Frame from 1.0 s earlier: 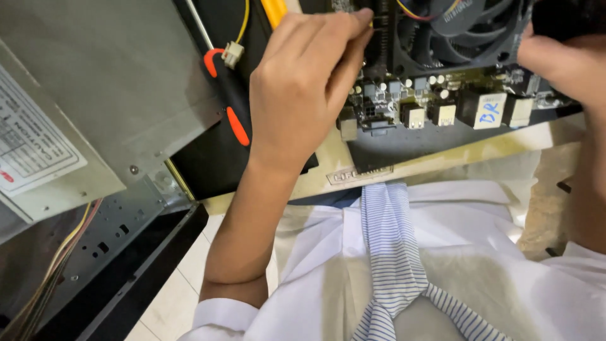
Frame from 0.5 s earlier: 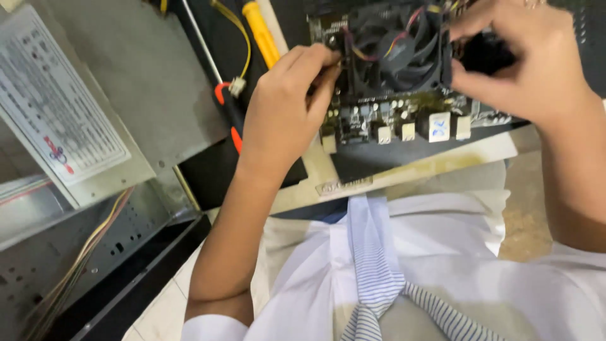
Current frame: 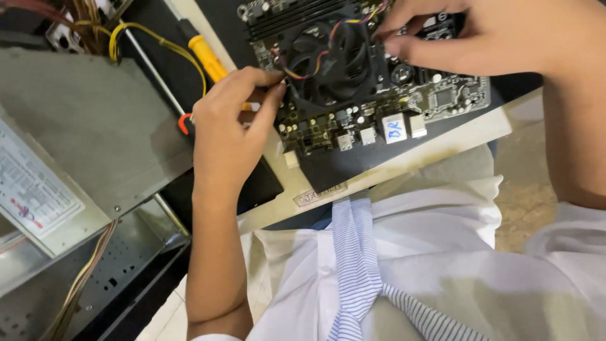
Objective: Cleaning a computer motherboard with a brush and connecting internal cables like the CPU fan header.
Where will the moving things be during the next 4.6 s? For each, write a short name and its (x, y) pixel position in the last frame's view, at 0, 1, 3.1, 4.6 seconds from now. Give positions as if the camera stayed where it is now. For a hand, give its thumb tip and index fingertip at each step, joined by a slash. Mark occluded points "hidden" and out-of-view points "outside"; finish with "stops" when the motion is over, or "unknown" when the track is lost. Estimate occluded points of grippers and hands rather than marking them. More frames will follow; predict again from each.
black CPU cooler fan: (333, 65) (332, 67) (319, 80) (319, 80)
left hand: (280, 88)/(282, 90) (282, 88)/(280, 90) (242, 46)/(250, 40) (251, 30)/(247, 11)
right hand: (392, 48)/(393, 41) (402, 70)/(382, 30) outside outside/(378, 3)

